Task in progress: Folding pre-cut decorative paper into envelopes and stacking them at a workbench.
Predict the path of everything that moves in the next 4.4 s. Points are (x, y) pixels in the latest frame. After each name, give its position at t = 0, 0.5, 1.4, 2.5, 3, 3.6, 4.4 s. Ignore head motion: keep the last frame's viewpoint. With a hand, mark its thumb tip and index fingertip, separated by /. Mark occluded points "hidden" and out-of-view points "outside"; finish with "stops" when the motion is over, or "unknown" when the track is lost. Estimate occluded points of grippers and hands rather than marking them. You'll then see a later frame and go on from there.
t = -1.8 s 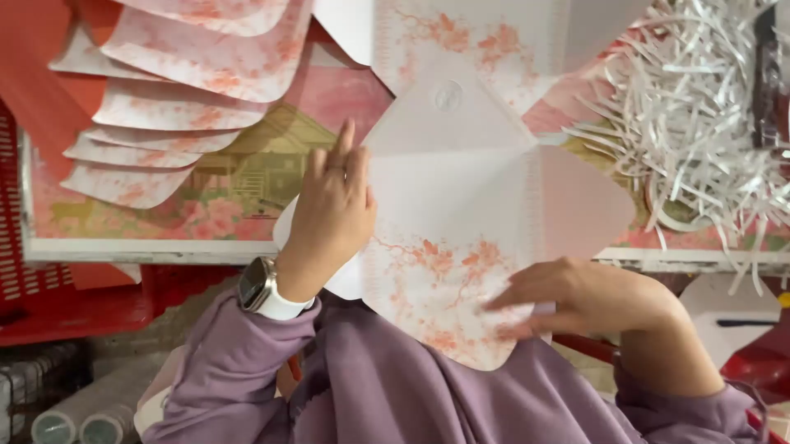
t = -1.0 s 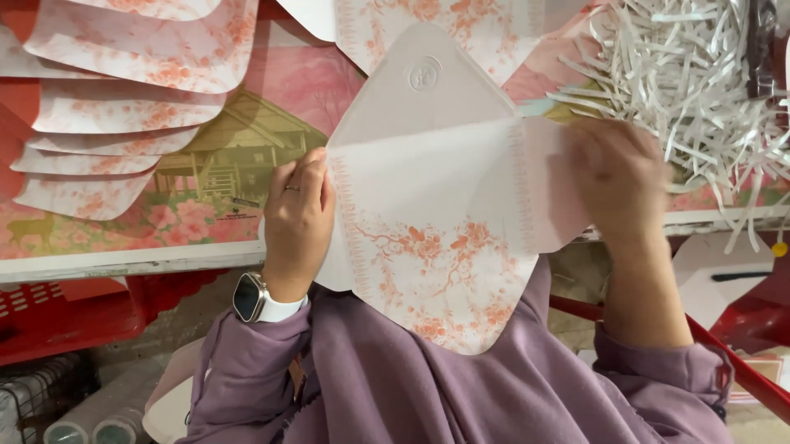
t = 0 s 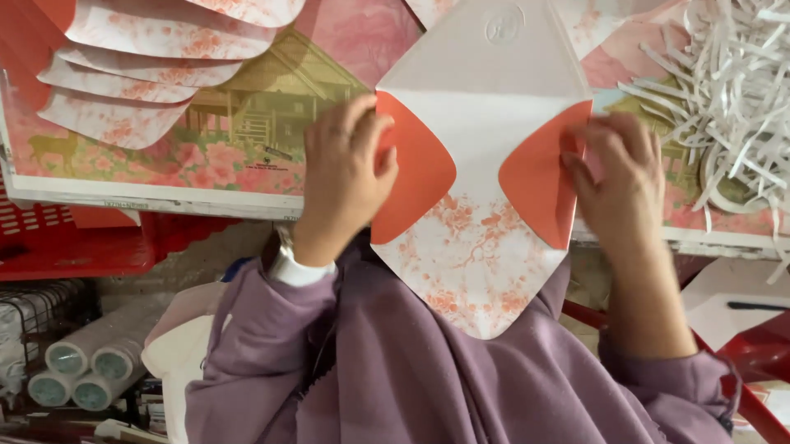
red floral paper envelope with gold seal: (476, 170) (481, 173) (387, 6) outside stops
red floral paper envelope with gold seal: hidden hidden hidden (541, 105) (510, 143) (506, 156) (511, 164)
stack of unfolded white envelope blanks: (592, 12) (592, 12) (592, 12) outside outside stops
left hand: (385, 148)/(385, 127) (393, 142)/(433, 106) (222, 96)/(195, 51) (446, 92)/(455, 69) (409, 138)/(442, 62) (390, 101)/(407, 85) (401, 99)/(411, 104)
right hand: (573, 154)/(575, 130) (572, 154)/(554, 120) outside (720, 57)/(741, 18) (559, 155)/(559, 123) (646, 104)/(640, 87) (640, 154)/(655, 100)

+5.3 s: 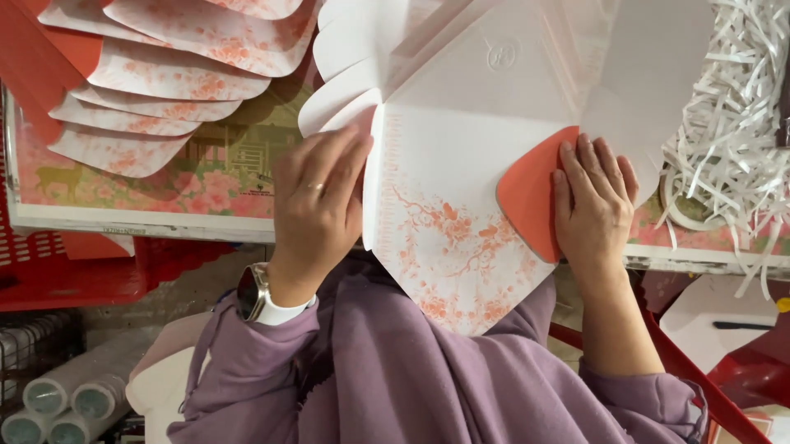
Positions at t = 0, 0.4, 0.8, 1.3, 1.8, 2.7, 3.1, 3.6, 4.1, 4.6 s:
red floral paper envelope with gold seal: (472, 185) (474, 184) (476, 186) (475, 186) (472, 187) (485, 165) outside outside stops
red floral paper envelope with gold seal: hidden hidden hidden (499, 85) (499, 85) (499, 85) (478, 185) (463, 199) (470, 198) (460, 194)
left hand: (348, 168)/(374, 136) (404, 177)/(396, 123) (404, 168)/(400, 129) (398, 160)/(420, 112) (448, 168)/(494, 146) (375, 212)/(380, 187) outside (369, 151)/(370, 143) (378, 143)/(381, 139) (334, 170)/(348, 149)
right hand: (558, 170)/(565, 144) (555, 172)/(559, 156) (566, 167)/(570, 148) (571, 162)/(592, 102) (517, 180)/(509, 141) (596, 183)/(621, 141) (515, 185)/(507, 153) (578, 148)/(576, 130) (607, 170)/(612, 152) (556, 176)/(556, 152)

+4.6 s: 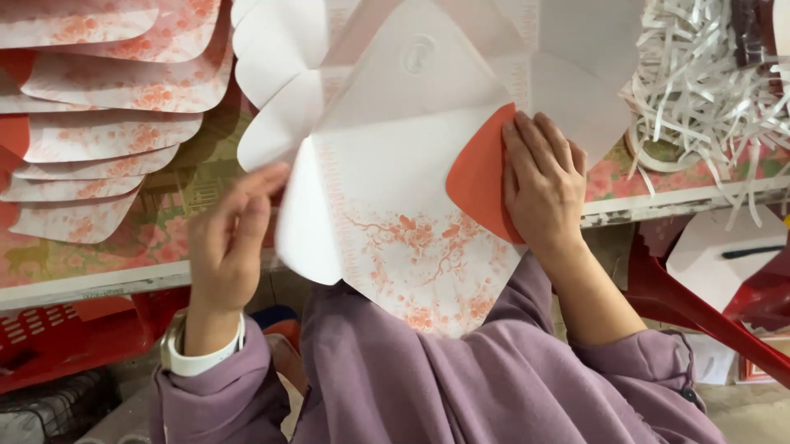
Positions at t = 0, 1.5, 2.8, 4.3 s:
red floral paper envelope with gold seal: (420, 187) (422, 190) (470, 288) (402, 236)
left hand: (276, 196)/(288, 171) (335, 181)/(319, 129) (563, 162)/(591, 136) (442, 196)/(466, 170)
right hand: (512, 150)/(506, 126) (512, 143)/(511, 70) (578, 217)/(563, 220) (510, 230)/(527, 189)

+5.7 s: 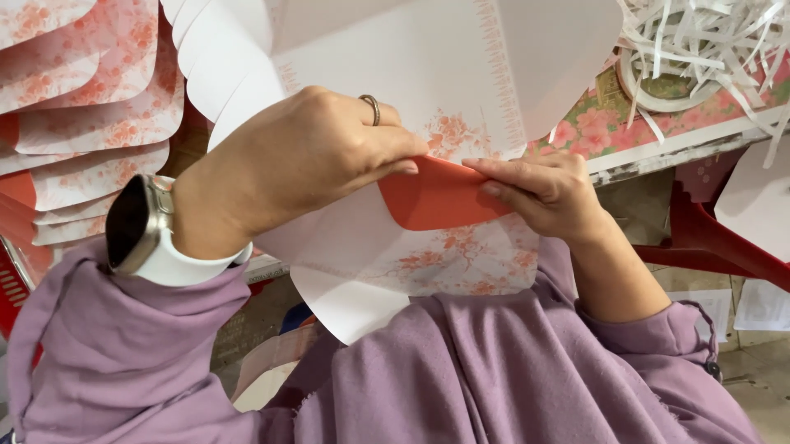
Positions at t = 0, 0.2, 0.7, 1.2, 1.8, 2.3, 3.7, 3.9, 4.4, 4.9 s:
red floral paper envelope with gold seal: (360, 228) (355, 232) (360, 248) (367, 254) (360, 247) (367, 255) (343, 159) (349, 158) (339, 158) (357, 166)
left hand: (409, 159)/(413, 153) (415, 146)/(385, 153) (419, 166)/(387, 195) (431, 179)/(415, 201) (433, 186)/(414, 184) (463, 192)/(416, 189) (432, 182)/(428, 134) (425, 180)/(421, 141) (391, 159)/(370, 120) (409, 139)/(399, 107)
right hand: (485, 185)/(475, 163) (475, 212)/(476, 154) (466, 214)/(462, 181) (473, 212)/(473, 186) (461, 211)/(464, 181) (472, 201)/(468, 184) (462, 154)/(459, 136) (459, 126)/(445, 102) (453, 136)/(430, 122) (454, 110)/(431, 102)

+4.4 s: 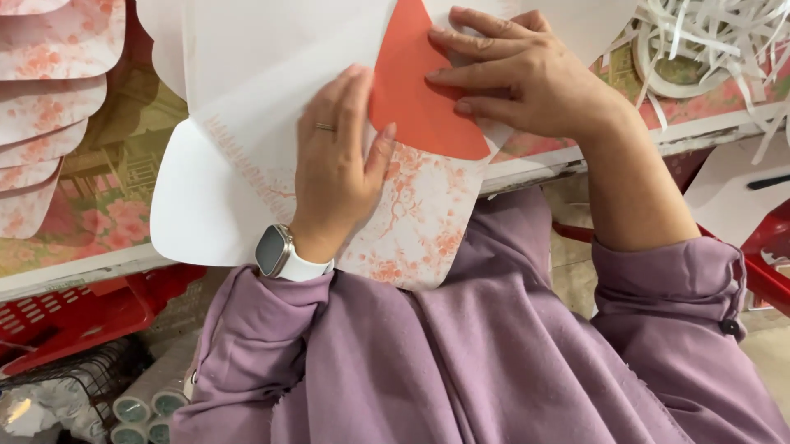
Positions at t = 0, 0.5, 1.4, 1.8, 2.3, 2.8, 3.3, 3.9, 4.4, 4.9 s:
red floral paper envelope with gold seal: (327, 117) (348, 131) (344, 126) (342, 124) (348, 125) (350, 127) (367, 122) (381, 135) (393, 127) (395, 127)
left hand: (389, 123)/(368, 74) (409, 101)/(401, 62) (394, 101)/(409, 65) (415, 102)/(414, 66) (407, 99)/(410, 68) (401, 99)/(406, 69) (446, 107)/(434, 47) (275, 156)/(243, 108) (289, 138)/(260, 120) (291, 137)/(259, 93)
right hand: (458, 103)/(433, 84) (463, 72)/(438, 60) (479, 151)/(447, 105) (478, 148)/(445, 87) (449, 86)/outside (429, 20)/outside (471, 84)/(462, 53) (479, 96)/(460, 67) (481, 84)/(475, 63) (473, 81)/(473, 55)

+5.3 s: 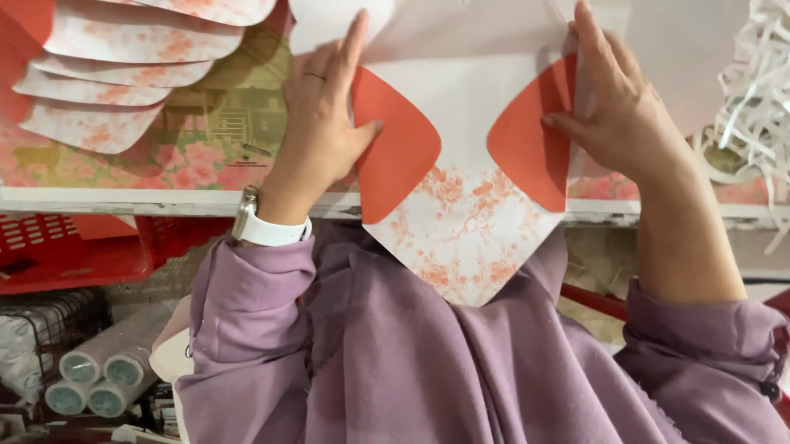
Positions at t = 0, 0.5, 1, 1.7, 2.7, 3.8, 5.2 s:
red floral paper envelope with gold seal: (465, 138) (465, 143) (464, 143) outside outside hidden hidden
red floral paper envelope with gold seal: hidden (508, 38) (508, 38) (508, 85) (473, 152) (478, 148) (469, 147)
left hand: (375, 122)/(364, 22) (393, 106)/(436, 82) (364, 166)/(366, 121) outside (352, 91)/(372, 94) (374, 73)/(389, 86) (358, 78)/(399, 79)
right hand: (555, 121)/(580, 9) (550, 114)/(533, 72) (495, 183)/(504, 148) (533, 160)/(517, 141) (619, 92)/(610, 88) (622, 138)/(632, 105) (583, 180)/(582, 131)

